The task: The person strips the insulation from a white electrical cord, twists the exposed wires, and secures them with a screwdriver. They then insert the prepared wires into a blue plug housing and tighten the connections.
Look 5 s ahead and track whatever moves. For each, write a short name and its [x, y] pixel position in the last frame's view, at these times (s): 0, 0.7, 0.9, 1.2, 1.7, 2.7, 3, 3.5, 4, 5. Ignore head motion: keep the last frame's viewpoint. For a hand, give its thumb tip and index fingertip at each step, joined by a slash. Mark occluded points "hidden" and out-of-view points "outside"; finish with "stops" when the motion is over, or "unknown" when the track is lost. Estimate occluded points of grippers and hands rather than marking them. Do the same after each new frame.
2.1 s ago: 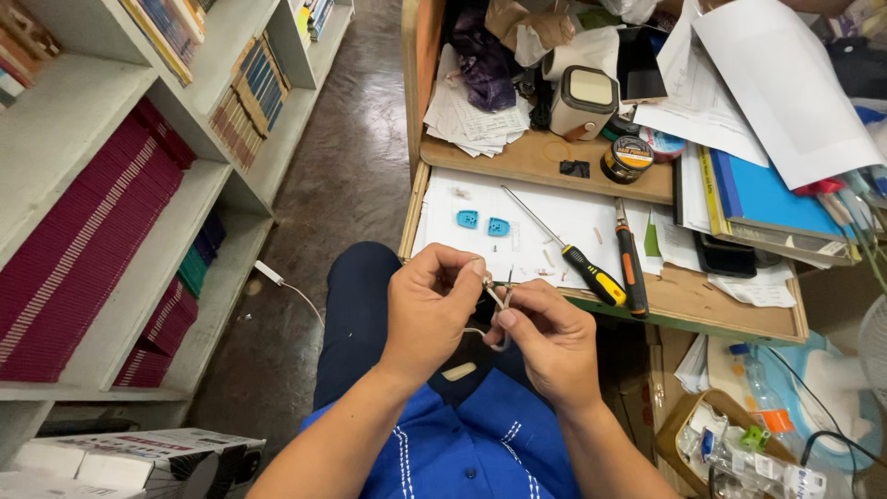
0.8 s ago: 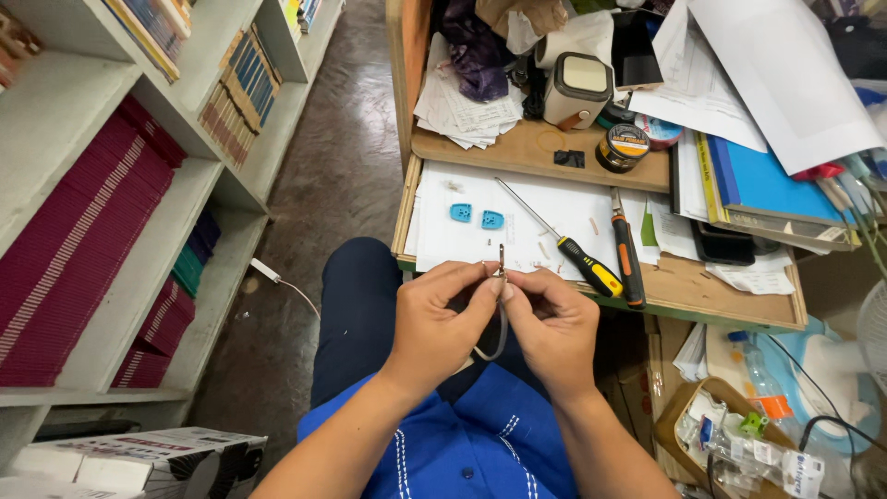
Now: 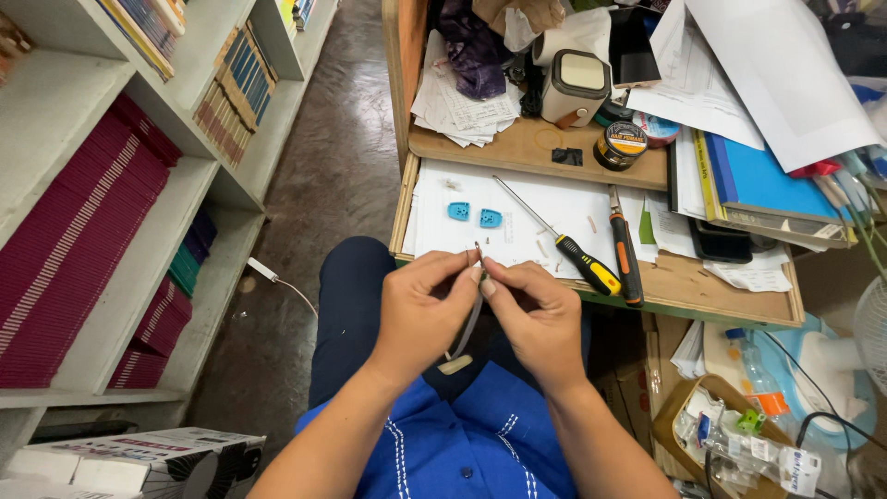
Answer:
white electrical cord with metal prongs: [473, 316] [479, 312] [479, 314] [482, 318] [504, 315] [530, 292] [512, 299] [520, 281] [464, 255] [436, 279]
yellow and black screwdriver: [560, 240] [560, 240] [560, 240] [560, 240] [560, 240] [587, 234] [579, 238] [580, 237] [562, 300] [544, 311]
left hand: [480, 269]/[483, 252] [463, 252]/[471, 255] [465, 251]/[462, 254] [464, 251]/[458, 259] [476, 254]/[468, 263] [527, 252]/[533, 248] [537, 248]/[546, 225] [520, 254]/[519, 213] [437, 206]/[441, 164] [424, 226]/[437, 212]
right hand: [482, 283]/[487, 261] [474, 289]/[481, 255] [474, 292]/[478, 267] [478, 289]/[479, 268] [495, 283]/[493, 275] [606, 249]/[603, 239] [585, 260]/[591, 242] [587, 260]/[591, 244] [590, 328]/[577, 295] [580, 319]/[530, 306]

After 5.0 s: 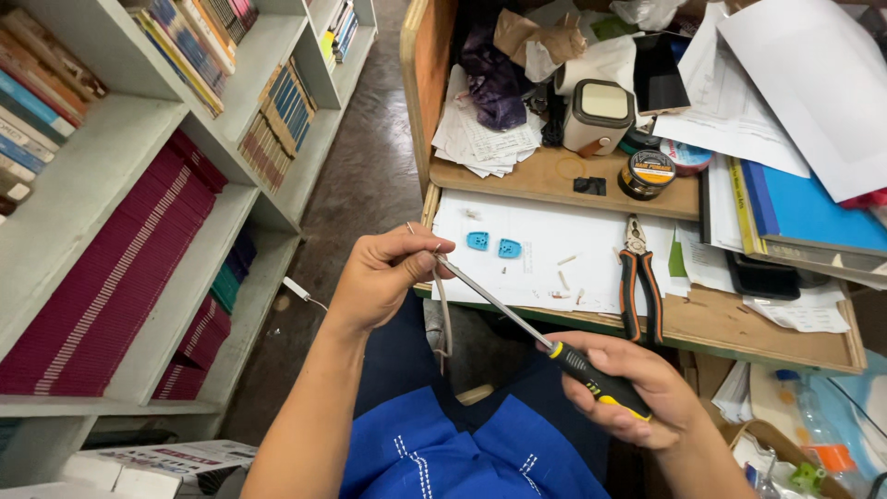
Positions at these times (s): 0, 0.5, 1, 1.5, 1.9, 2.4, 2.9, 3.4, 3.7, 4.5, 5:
white electrical cord with metal prongs: [445, 313] [447, 317] [463, 316] [461, 323] [464, 327] [461, 327] [465, 329] [468, 330] [478, 329] [484, 321] [565, 332]
yellow and black screwdriver: [554, 349] [551, 343] [569, 341] [580, 341] [572, 363] [578, 353] [581, 354] [581, 362] [596, 358] [580, 358] [673, 307]
left hand: [434, 261]/[447, 247] [440, 258]/[448, 249] [443, 263]/[448, 262] [451, 255]/[452, 265] [458, 262]/[456, 272] [462, 263]/[460, 269] [458, 273]/[459, 275] [460, 281]/[456, 286] [469, 279]/[469, 291] [472, 275]/[467, 279] [530, 271]/[542, 274]
right hand: [594, 359]/[543, 342] [566, 373]/[553, 331] [589, 372]/[586, 336] [600, 368]/[597, 335] [583, 402]/[579, 360] [592, 376]/[578, 345] [596, 374]/[576, 349] [597, 376]/[576, 353] [613, 372]/[593, 347] [595, 371]/[571, 349] [638, 323]/[652, 313]

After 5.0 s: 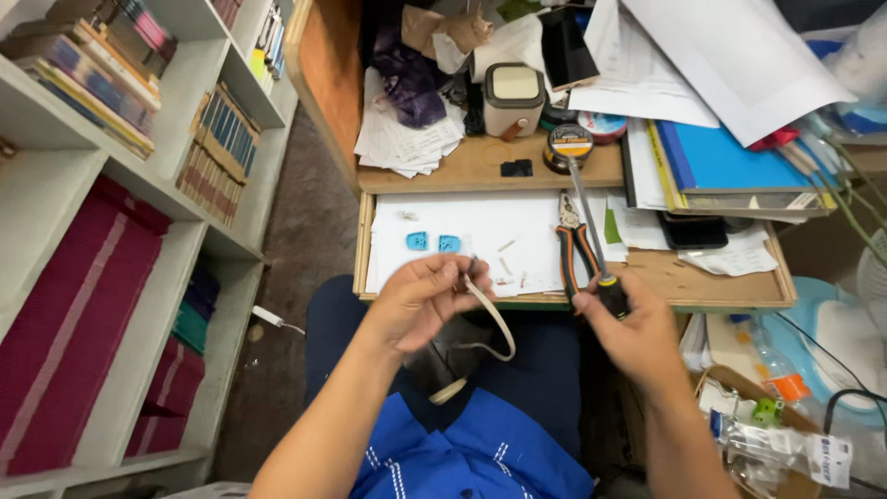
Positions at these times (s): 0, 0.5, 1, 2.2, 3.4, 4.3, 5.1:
white electrical cord with metal prongs: [499, 319] [544, 289] [593, 327] [575, 326] [528, 394] [512, 403] [465, 319]
yellow and black screwdriver: [604, 274] [574, 282] [652, 274] [611, 261] [541, 300] [526, 322] [527, 302]
orange and black pliers: [574, 245] [574, 245] [585, 245] [501, 280] [436, 342] [423, 361] [368, 307]
left hand: [456, 265]/[469, 266] [526, 274]/[537, 254] [577, 247]/[562, 236] [490, 314]/[472, 302] [421, 358]/[428, 340] [436, 389]/[440, 343] [390, 325]/[381, 295]
right hand: [578, 295]/[589, 283] [534, 296]/[553, 282] [610, 284]/[623, 263] [578, 269]/[588, 262] [508, 327]/[510, 325] [497, 343]/[499, 342] [531, 324]/[521, 283]

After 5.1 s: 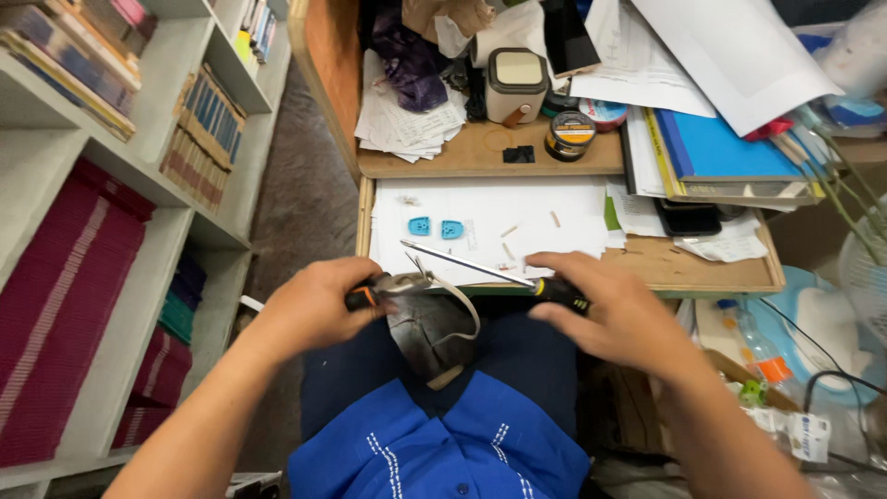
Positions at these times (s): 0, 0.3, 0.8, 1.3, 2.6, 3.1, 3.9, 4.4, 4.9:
white electrical cord with metal prongs: [468, 305] [439, 288] [444, 294] [444, 306] [444, 306] [437, 301] [431, 288] [430, 293] [428, 300]
yellow and black screwdriver: [534, 286] [556, 277] [547, 285] [546, 295] [538, 296] [532, 284] [527, 272] [533, 280] [531, 288]
orange and black pliers: [371, 292] [340, 281] [345, 282] [346, 285] [350, 286] [345, 281] [342, 265] [339, 267] [340, 273]
left hand: [393, 311]/[383, 282] [360, 291]/[342, 281] [354, 290]/[343, 281] [336, 296]/[344, 275] [342, 295]/[345, 280] [339, 291]/[343, 276] [330, 282]/[333, 247] [327, 282]/[330, 248] [330, 287]/[329, 262]
right hand: [538, 307]/[528, 267] [581, 296]/[563, 269] [573, 305]/[550, 275] [573, 311]/[549, 285] [566, 314]/[543, 288] [576, 286]/[539, 282] [555, 281]/[541, 274] [555, 291]/[534, 272] [551, 302]/[531, 275]

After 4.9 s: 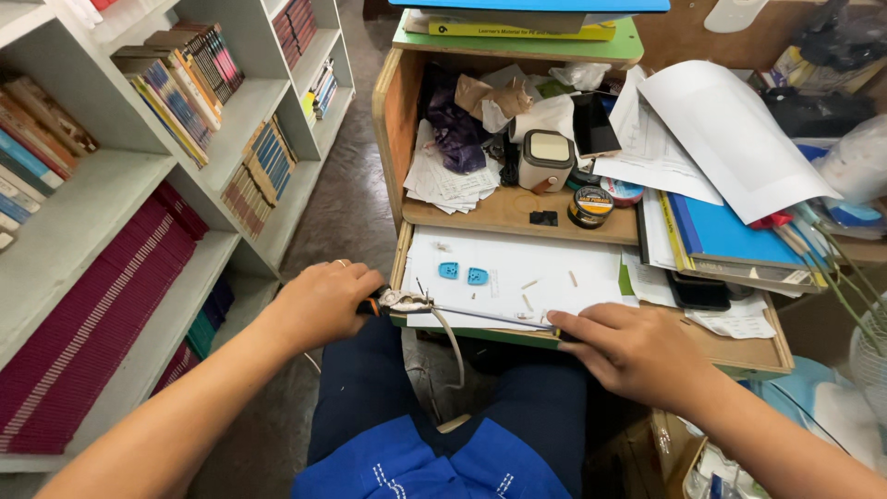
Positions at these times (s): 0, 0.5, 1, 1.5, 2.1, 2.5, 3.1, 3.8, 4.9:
white electrical cord with metal prongs: [452, 337] [452, 339] [452, 345] [457, 342] [457, 367] [440, 359] [473, 373] [559, 361] [585, 354]
yellow and black screwdriver: [550, 330] [548, 330] [551, 336] [568, 338] [521, 315] [484, 305] [512, 297] [598, 278] [644, 285]
orange and black pliers: [377, 302] [377, 302] [380, 306] [381, 307] [404, 331] [404, 339] [407, 329] [479, 304] [575, 286]
left hand: [366, 313]/[370, 291] [368, 312]/[366, 293] [366, 318]/[369, 298] [371, 305]/[389, 284] [422, 314]/[408, 307] [414, 322]/[410, 316] [392, 317]/[415, 288] [497, 336]/[493, 302] [591, 288]/[598, 288]
right hand: [567, 345]/[551, 318] [562, 352]/[549, 323] [562, 355]/[548, 327] [576, 358]/[573, 323] [474, 372]/[503, 344] [445, 359]/[471, 336] [471, 344]/[495, 320] [551, 313]/[576, 303] [597, 306]/[619, 301]

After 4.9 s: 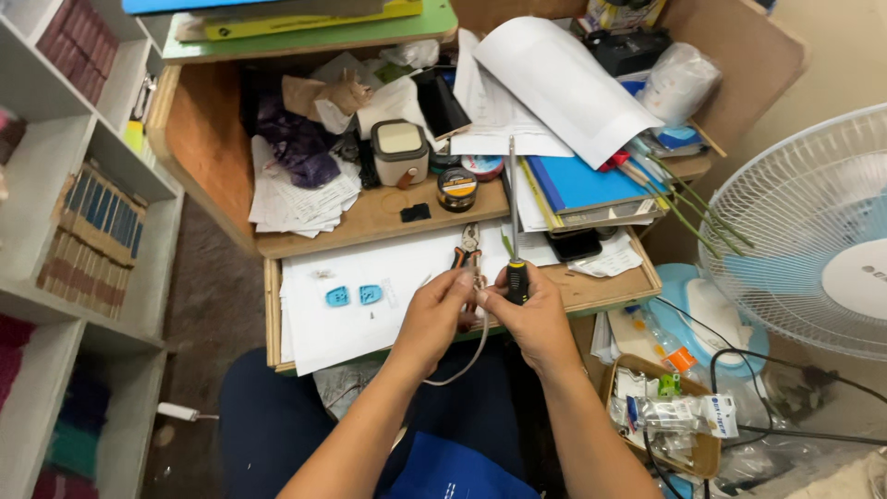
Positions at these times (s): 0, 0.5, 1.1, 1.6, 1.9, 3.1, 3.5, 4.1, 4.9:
white electrical cord with metal prongs: [481, 344] [409, 358] [357, 374] [320, 436] [305, 457] [328, 443] [317, 441] [339, 430] [342, 421]
yellow and black screwdriver: [516, 259] [525, 278] [497, 264] [473, 282] stops
left hand: [468, 277]/[478, 272] [391, 305]/[396, 293] [344, 336]/[333, 313] [310, 382]/[304, 362] [287, 415]/[279, 393] [278, 383]/[286, 371] [285, 373]/[291, 365] [296, 366]/[308, 354] [318, 363]/[328, 373]
right hand: [480, 292]/[500, 280] [530, 312]/[529, 263] [493, 294]/[497, 268] [308, 406]/[314, 389] [300, 425]/[315, 411] [317, 398]/[317, 389] [313, 396]/[310, 393] [330, 380]/[329, 384] [335, 377]/[336, 366]

